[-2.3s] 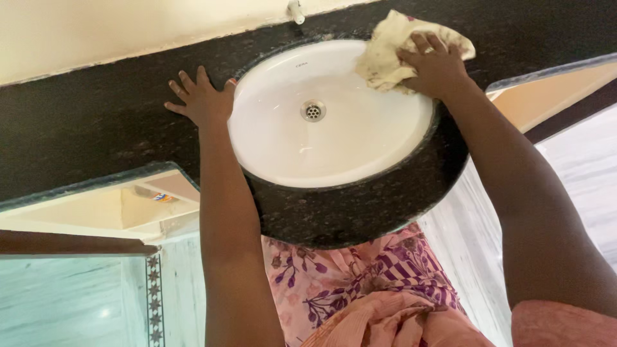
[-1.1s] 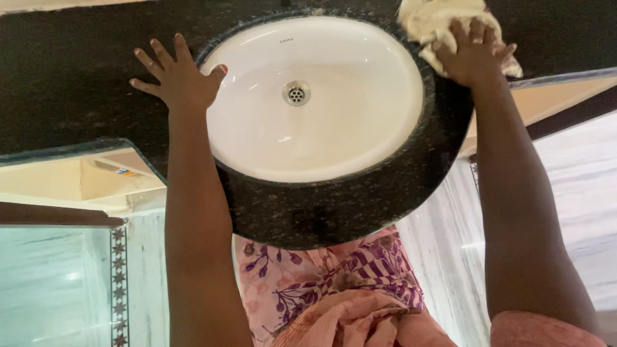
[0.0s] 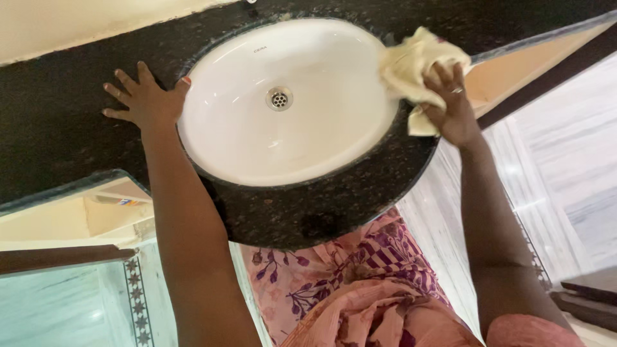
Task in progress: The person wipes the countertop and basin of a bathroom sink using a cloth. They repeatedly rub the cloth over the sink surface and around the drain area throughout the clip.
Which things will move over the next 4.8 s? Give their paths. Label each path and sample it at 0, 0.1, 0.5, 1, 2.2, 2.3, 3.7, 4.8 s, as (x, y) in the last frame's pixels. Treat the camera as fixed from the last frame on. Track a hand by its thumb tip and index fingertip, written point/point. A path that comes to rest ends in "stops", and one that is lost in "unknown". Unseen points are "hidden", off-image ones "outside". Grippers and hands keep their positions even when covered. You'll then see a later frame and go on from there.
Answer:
cream floral cloth: (421, 75) (399, 118) (321, 213) (407, 87) (176, 158) (165, 148) (192, 170) (207, 25)
left hand: (189, 82)/(139, 63) (187, 83)/(139, 61) (188, 86)/(136, 55) (186, 88)/(135, 61) (216, 163)/(175, 138) (199, 149)/(159, 126) (220, 186)/(183, 165) (234, 91)/(186, 63)
right hand: (421, 104)/(424, 74) (391, 150)/(394, 115) (313, 236)/(314, 219) (415, 105)/(409, 74) (198, 209)/(167, 173) (184, 198)/(154, 162) (212, 228)/(180, 196) (193, 48)/(186, 10)

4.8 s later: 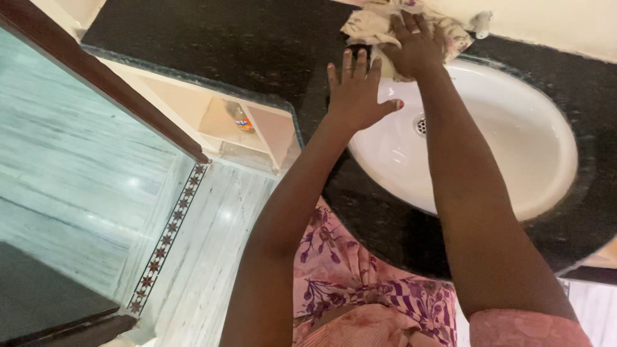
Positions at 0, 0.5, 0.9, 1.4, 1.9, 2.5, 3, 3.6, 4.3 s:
cream floral cloth: (405, 35) (567, 86) outside (374, 201) (549, 227) (530, 91) (361, 131) (396, 124) (569, 188)
left hand: (398, 105)/(374, 58) (353, 72)/(329, 36) (365, 77)/(339, 40) (364, 73)/(344, 38) (373, 75)/(348, 40) (380, 67)/(345, 36) (378, 59)/(343, 34) (376, 77)/(350, 47) (369, 69)/(348, 38)
right hand: (380, 47)/(396, 13) (529, 96)/(570, 64) (586, 189)/outside (331, 229)/(364, 185) (557, 247)/(547, 216) (486, 72)/(530, 50) (346, 142)/(342, 131) (362, 133)/(372, 127) (541, 197)/(554, 188)

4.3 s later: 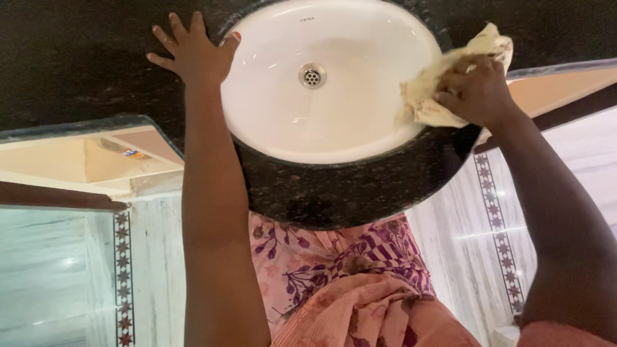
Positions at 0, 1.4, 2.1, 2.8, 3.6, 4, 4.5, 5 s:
cream floral cloth: (455, 81) (436, 114) (266, 27) (424, 124) (371, 104) (289, 92) (390, 150) (442, 16)
left hand: (234, 38)/(195, 13) (236, 38)/(201, 16) (240, 32)/(202, 20) (246, 37)/(211, 19) (249, 38)/(207, 12) (259, 37)/(213, 14) (234, 42)/(190, 20) (236, 31)/(187, 12)
right hand: (437, 98)/(445, 86) (407, 140)/(408, 108) (257, 61)/(250, 22) (400, 147)/(433, 126) (372, 114)/(365, 95) (262, 113)/(261, 96) (386, 179)/(375, 151) (410, 16)/outside

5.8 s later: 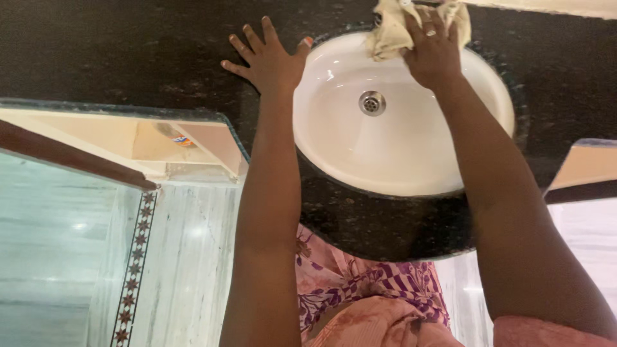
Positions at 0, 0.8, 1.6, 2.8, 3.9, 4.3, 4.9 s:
cream floral cloth: (419, 27) (414, 239) outside (535, 58) (487, 38) (557, 110) (395, 222)
left hand: (305, 43)/(264, 19) (295, 50)/(262, 27) (304, 61)/(263, 29) (325, 66)/(285, 28) (327, 70)/(290, 33) (328, 69)/(293, 34) (317, 64)/(288, 32)
right hand: (401, 51)/(410, 14) (406, 261)/(419, 231) outside (513, 38)/(535, 20) (463, 33)/(487, 15) (535, 109)/(553, 81) (374, 241)/(368, 203)

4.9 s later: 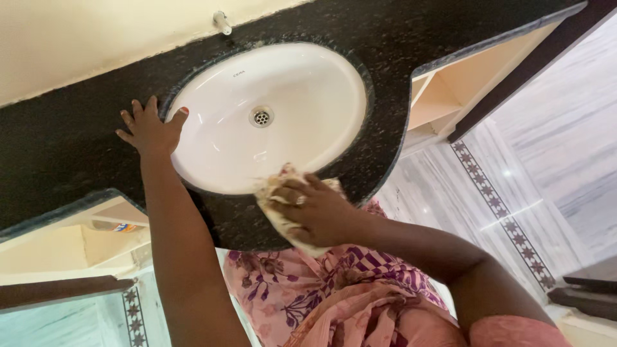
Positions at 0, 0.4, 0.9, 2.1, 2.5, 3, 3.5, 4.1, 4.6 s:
cream floral cloth: (297, 207) (374, 80) (321, 43) (361, 66) (247, 57) (250, 178) (290, 106) (281, 182) (359, 54)
left hand: (187, 113)/(154, 100) (195, 113)/(154, 101) (192, 115)/(147, 102) (198, 106)/(158, 96) (183, 90)/(146, 91) (153, 98)/(126, 104) (194, 102)/(153, 96) (193, 103)/(159, 99) (251, 129)/(218, 90)
right hand: (285, 231)/(269, 203) (360, 94)/(354, 70) (307, 44)/(306, 20) (354, 76)/(346, 55) (227, 66)/(241, 42) (256, 191)/(241, 173) (276, 134)/(276, 108) (290, 200)/(272, 182) (345, 78)/(346, 63)

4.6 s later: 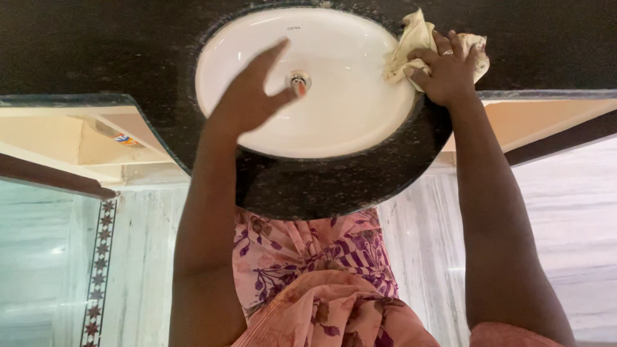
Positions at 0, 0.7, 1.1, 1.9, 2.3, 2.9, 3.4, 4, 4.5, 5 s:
cream floral cloth: (432, 56) (292, 165) (195, 55) (200, 89) (302, 162) (180, 105) (274, 19) (429, 94) (312, 184) (443, 67)
left hand: (304, 92)/(283, 41) (323, 223)/(299, 165) (219, 62)/(185, 32) (226, 97)/(190, 72) (336, 201)/(313, 154) outside (229, 29)/(178, 3) (233, 41)/(192, 21) (234, 41)/(194, 21) (241, 38)/(202, 15)
right hand: (407, 76)/(413, 61) (284, 220)/(271, 176) (191, 102)/(180, 74) (206, 135)/(191, 104) (300, 221)/(273, 181) (190, 138)/(176, 122) (255, 45)/(254, 15) (392, 112)/(409, 82) (301, 227)/(293, 189) (415, 70)/(430, 49)

